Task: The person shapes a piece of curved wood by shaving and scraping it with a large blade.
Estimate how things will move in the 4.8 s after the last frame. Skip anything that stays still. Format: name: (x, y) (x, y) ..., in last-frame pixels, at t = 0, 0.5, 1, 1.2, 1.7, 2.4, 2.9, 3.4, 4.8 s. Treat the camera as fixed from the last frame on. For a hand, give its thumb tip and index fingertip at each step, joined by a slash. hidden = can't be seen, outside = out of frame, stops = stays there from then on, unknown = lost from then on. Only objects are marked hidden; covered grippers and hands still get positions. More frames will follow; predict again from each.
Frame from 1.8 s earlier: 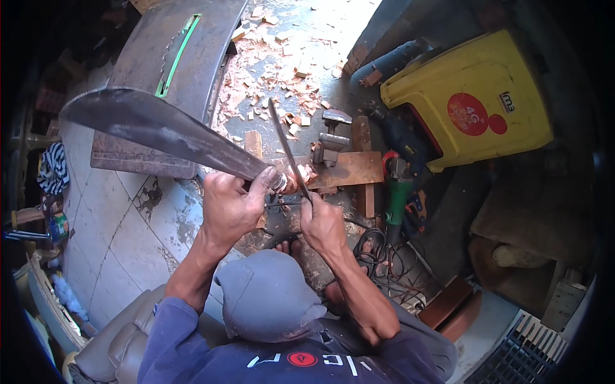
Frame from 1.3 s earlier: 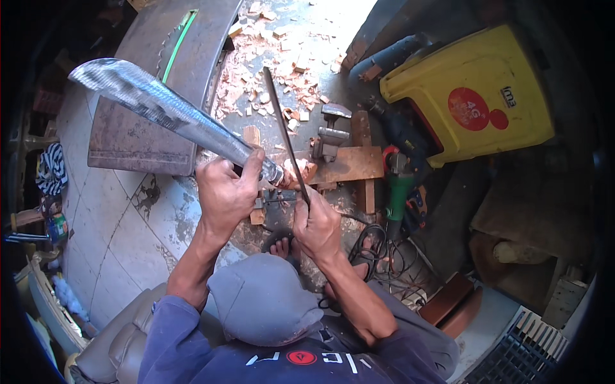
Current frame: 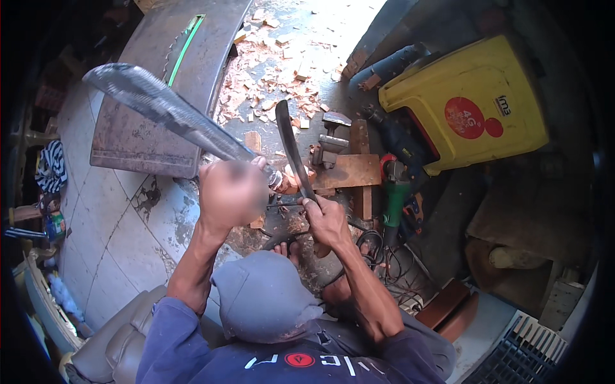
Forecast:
silver machete with curved wooden handle: (200, 128) (202, 132) (181, 158) (183, 151) (187, 137) (204, 106) (196, 112) (197, 100) (189, 109)
dark curved chopping knife: (297, 165) (302, 152) (294, 165) (280, 166) (283, 162) (298, 146) (286, 157) (308, 187) (297, 149)
left hand: (262, 161)/(258, 163) (269, 165)/(264, 166) (227, 162)/(217, 139) (230, 157)/(213, 130) (238, 151)/(220, 120) (247, 139)/(208, 96) (238, 138)/(205, 103) (246, 136)/(210, 96) (237, 135)/(208, 101)
right hand: (307, 204)/(307, 198) (307, 201)/(310, 194) (304, 208)/(305, 195) (295, 217)/(299, 196) (300, 215)/(302, 200) (305, 208)/(310, 186) (307, 215)/(309, 194) (306, 215)/(308, 194) (301, 209)/(305, 188)

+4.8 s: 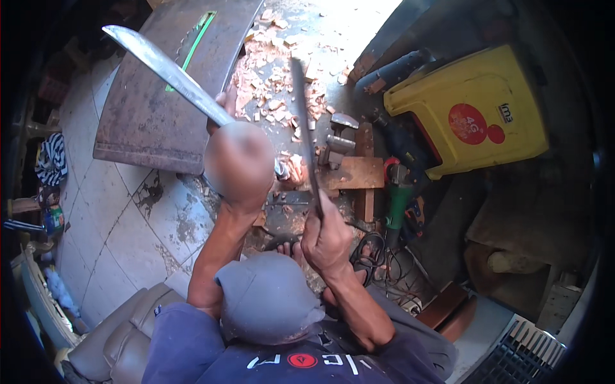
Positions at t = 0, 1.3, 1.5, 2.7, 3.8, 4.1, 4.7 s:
silver machete with curved wooden handle: (205, 102) (204, 92) (209, 82) (233, 79) (229, 76) (237, 77) (240, 72)
dark curved chopping knife: (308, 149) (309, 145) (302, 160) (316, 177) (303, 151) (304, 151) (323, 148)
left hand: (252, 132)/(225, 95) (248, 120)/(220, 86) (251, 125)/(225, 88) (255, 97)/(235, 66) (252, 97)/(232, 69) (258, 97)/(241, 66) (262, 94)/(244, 66)
right hand: (309, 209)/(314, 189) (311, 202)/(313, 186) (309, 201)/(313, 188) (313, 201)/(315, 183) (313, 203)/(313, 188) (315, 203)/(316, 184) (321, 204)/(323, 186)

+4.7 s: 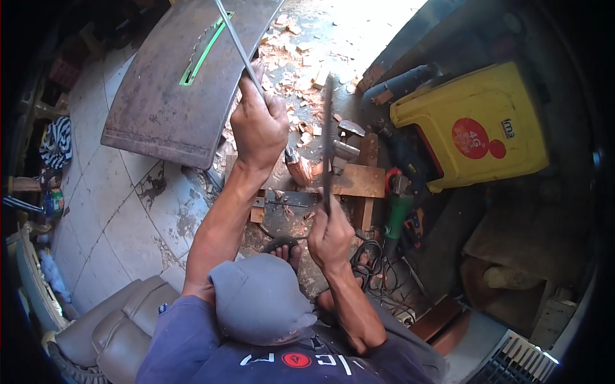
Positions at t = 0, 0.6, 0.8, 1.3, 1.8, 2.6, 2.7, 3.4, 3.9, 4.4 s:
silver machete with curved wooden handle: (252, 74) (247, 72) (251, 73) (245, 70) (244, 62) (228, 80) (229, 79) (231, 89) (219, 104) (211, 103)
dark curved chopping knife: (327, 154) (312, 161) (307, 163) (320, 156) (298, 156) (289, 169) (291, 162) (298, 170) (286, 174) (299, 165)
left hand: (271, 97)/(257, 69) (268, 93)/(252, 66) (267, 94)/(253, 68) (264, 91)/(252, 67) (263, 90)/(251, 62) (245, 101)/(231, 74) (247, 99)/(234, 73) (245, 108)/(234, 79) (241, 129)/(223, 96) (242, 135)/(221, 101)
right hand: (321, 208)/(325, 190) (315, 202)/(315, 194) (316, 206)/(318, 191) (317, 202)/(319, 189) (302, 200)/(303, 190) (299, 211)/(303, 196) (301, 209)/(304, 197) (302, 213)/(300, 205) (297, 221)/(299, 199) (299, 221)/(303, 201)

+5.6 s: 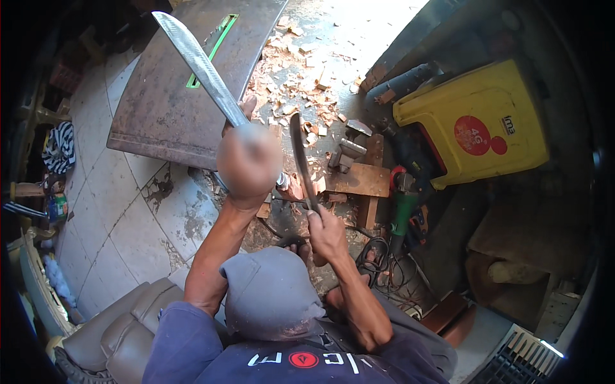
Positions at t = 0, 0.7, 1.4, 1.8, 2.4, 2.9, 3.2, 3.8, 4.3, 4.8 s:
silver machete with curved wooden handle: (224, 99) (210, 168) (231, 235) (235, 241) (238, 244) (241, 253) (244, 254) (254, 269) (251, 273) (249, 277)
dark curved chopping knife: (304, 170) (309, 167) (285, 158) (290, 154) (283, 153) (290, 154) (297, 158) (286, 156) (301, 157) (287, 156)
left hand: (259, 134)/(241, 102) (203, 128)/(249, 173) (229, 187)/(255, 216) (234, 193)/(256, 219) (235, 200)/(257, 223) (242, 204)/(261, 227) (244, 205)/(263, 227) (250, 219)/(269, 237) (250, 232)/(266, 247) (249, 235)/(265, 250)
right hand: (313, 212)/(312, 203) (313, 212)/(316, 197) (300, 209)/(304, 188) (298, 207)/(305, 185) (294, 202)/(296, 194) (298, 201)/(299, 194) stops

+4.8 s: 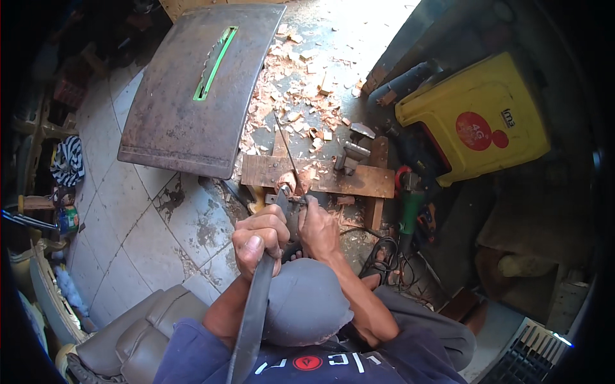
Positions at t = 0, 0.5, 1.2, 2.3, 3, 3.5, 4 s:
silver machete with curved wooden handle: (260, 280) (252, 274) (259, 278) (277, 228) (280, 227) (278, 232) (276, 232)
dark curved chopping knife: (292, 162) (295, 158) (289, 165) (310, 165) (311, 172) (382, 163) (306, 169)
left hand: (259, 240)/(275, 254) (245, 238)/(266, 250) (252, 240)/(271, 251) (274, 224)/(281, 237) (274, 229)/(280, 244) (272, 232)/(279, 247) (271, 234)/(277, 249)
right hand: (306, 206)/(309, 201) (299, 209)/(302, 195) (300, 214)/(307, 199) (318, 201)/(319, 191) (324, 203)/(321, 203) (329, 199)/(326, 201) (316, 206)/(317, 210)

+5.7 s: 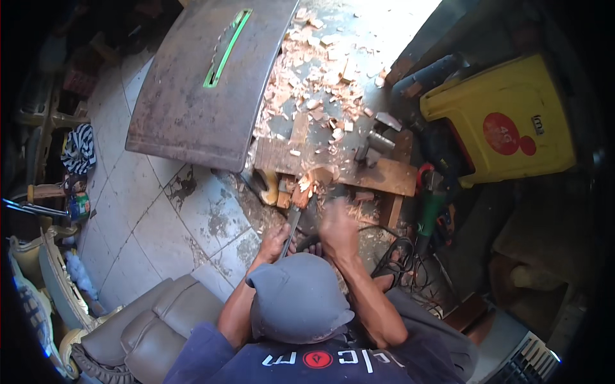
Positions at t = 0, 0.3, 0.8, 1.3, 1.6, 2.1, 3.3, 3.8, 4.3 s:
silver machete with curved wooden handle: (292, 224) (294, 221) (296, 219) (296, 217) (294, 219) (295, 219) (289, 214) (289, 211) (271, 190)
dark curved chopping knife: (332, 173) (360, 153) (370, 143) (331, 149) (356, 153) (342, 153) (361, 149) (355, 155) (345, 162)
left hand: (287, 222)/(293, 238) (289, 218)/(295, 235) (292, 214)/(299, 231) (292, 213)/(299, 231) (291, 214)/(298, 230) (290, 214)/(296, 232) (289, 215)/(291, 227) (285, 213)/(284, 207) (276, 192)/(264, 192)
right hand: (327, 206)/(329, 209) (345, 197)/(342, 195) (344, 193)/(344, 195) (335, 195)/(338, 202) (334, 195)/(335, 198) (335, 195)/(337, 199) (355, 187)/(346, 191) (359, 192)/(358, 184) (356, 195)/(356, 195)

